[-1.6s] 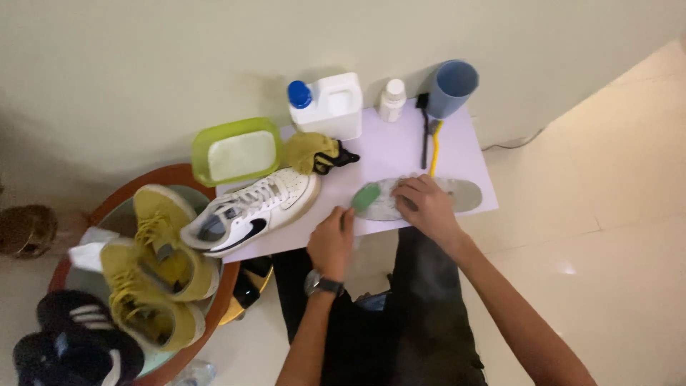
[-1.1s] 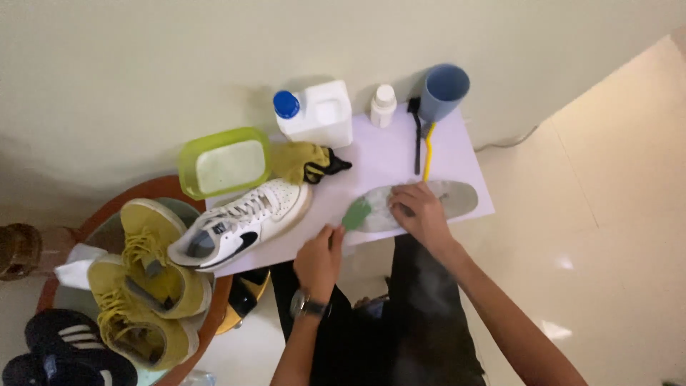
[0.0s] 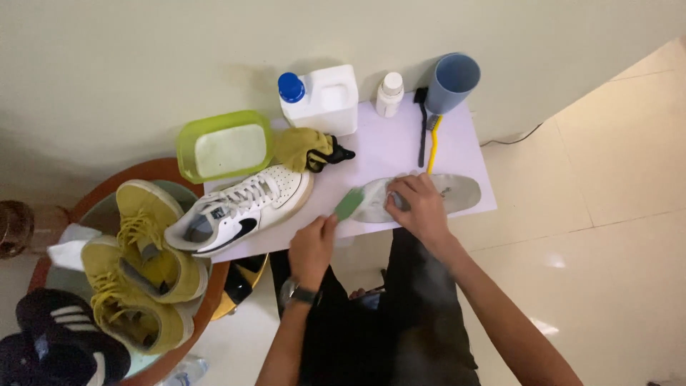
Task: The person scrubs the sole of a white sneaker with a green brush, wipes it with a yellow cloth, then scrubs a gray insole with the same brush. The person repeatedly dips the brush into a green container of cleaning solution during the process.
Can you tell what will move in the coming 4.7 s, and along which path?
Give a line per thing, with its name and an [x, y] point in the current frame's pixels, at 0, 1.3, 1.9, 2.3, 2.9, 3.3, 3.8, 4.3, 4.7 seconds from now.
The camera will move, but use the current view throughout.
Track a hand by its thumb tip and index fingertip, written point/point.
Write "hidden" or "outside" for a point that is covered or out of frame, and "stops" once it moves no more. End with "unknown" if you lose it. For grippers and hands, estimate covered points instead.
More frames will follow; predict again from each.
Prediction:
green scrub brush: [344, 209] [348, 218] [372, 186] [363, 189] [358, 203] [367, 191] [351, 205] [340, 217] [348, 208]
left hand: [334, 213]/[329, 232] [336, 219]/[331, 247] [363, 190]/[360, 207] [352, 193]/[352, 213] [354, 211]/[354, 229] [358, 200]/[358, 213] [344, 213]/[345, 231] [329, 226]/[327, 244] [339, 215]/[338, 238]

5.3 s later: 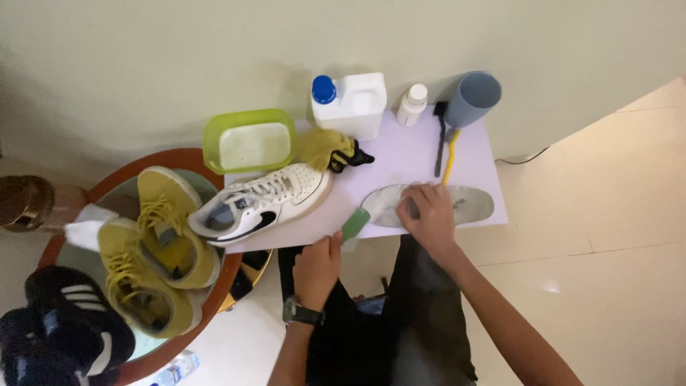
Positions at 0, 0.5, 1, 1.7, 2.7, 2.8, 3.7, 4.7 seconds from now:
green scrub brush: [352, 228] [239, 140] [256, 146] [229, 128] [400, 203] [390, 215] [398, 205] [391, 206]
left hand: [338, 228]/[333, 257] [235, 145]/[228, 153] [248, 151]/[240, 149] [218, 131]/[234, 153] [393, 216]/[391, 224] [384, 229]/[379, 237] [392, 221]/[391, 219] [386, 221]/[382, 217]
right hand: [403, 200]/[403, 197] [412, 200]/[410, 194] [406, 200]/[405, 194] [419, 201]/[417, 200] [428, 203]/[424, 208] stops

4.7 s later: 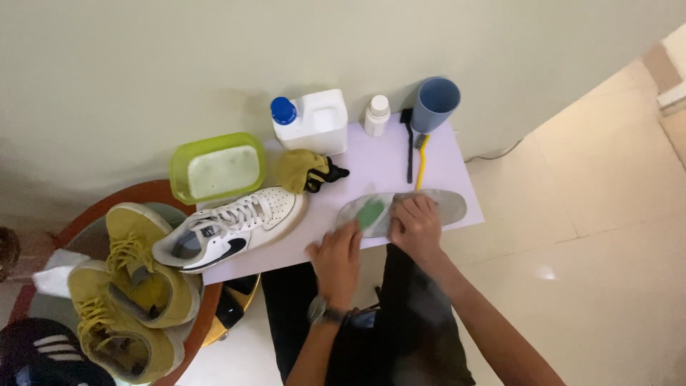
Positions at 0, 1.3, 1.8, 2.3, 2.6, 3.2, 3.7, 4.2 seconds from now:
green scrub brush: [366, 218] [345, 214] [345, 213] [336, 229] [341, 219] [360, 242] stops
left hand: [362, 233]/[359, 230] [348, 226]/[340, 226] [347, 226]/[340, 229] [338, 242]/[331, 250] [343, 233]/[336, 233] [360, 257]/[354, 255] [367, 262]/[362, 255] [362, 263]/[357, 252]

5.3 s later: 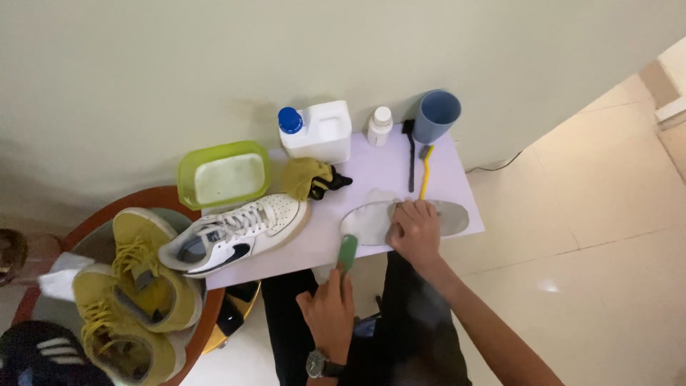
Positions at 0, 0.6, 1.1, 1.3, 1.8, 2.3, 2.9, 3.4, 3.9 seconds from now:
green scrub brush: [345, 257] [366, 235] [377, 237] [383, 210] [384, 205] [372, 203] [358, 218] [340, 248] [349, 247]
gray insole: [405, 222] [403, 221] [404, 221] [404, 222] [405, 221] [404, 222] [406, 221] [403, 224] [391, 228]
left hand: [347, 271]/[343, 275] [365, 250]/[364, 251] [377, 254]/[376, 253] [382, 223]/[382, 225] [379, 216]/[382, 218] [369, 211]/[372, 221] [360, 237]/[356, 229] [344, 269]/[340, 258] [349, 267]/[348, 253]
right hand: [401, 220]/[398, 225] [402, 220]/[397, 227] [407, 221]/[401, 227] [404, 220]/[400, 226] [406, 221]/[401, 226] [403, 222]/[398, 227] [408, 222]/[401, 226] [437, 224]/[425, 199] [442, 237]/[433, 218]

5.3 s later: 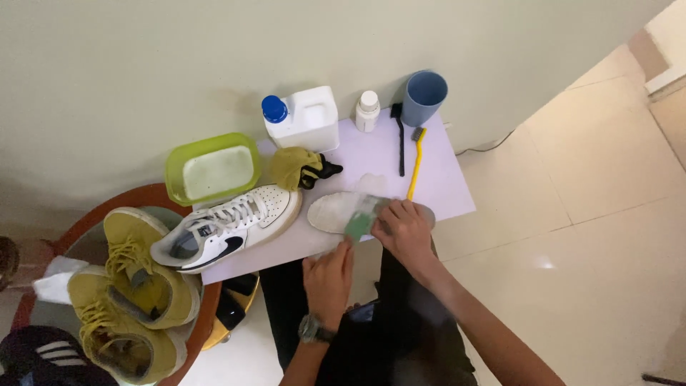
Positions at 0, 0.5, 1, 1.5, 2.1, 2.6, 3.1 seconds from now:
green scrub brush: [355, 231] [356, 236] [343, 248] [210, 172] [221, 164] [200, 157] [364, 215]
left hand: [351, 252]/[351, 243] [353, 257]/[354, 249] [343, 265]/[343, 261] [209, 183]/[197, 182] [212, 167]/[209, 174] [189, 170]/[208, 179] [352, 230]/[356, 211]

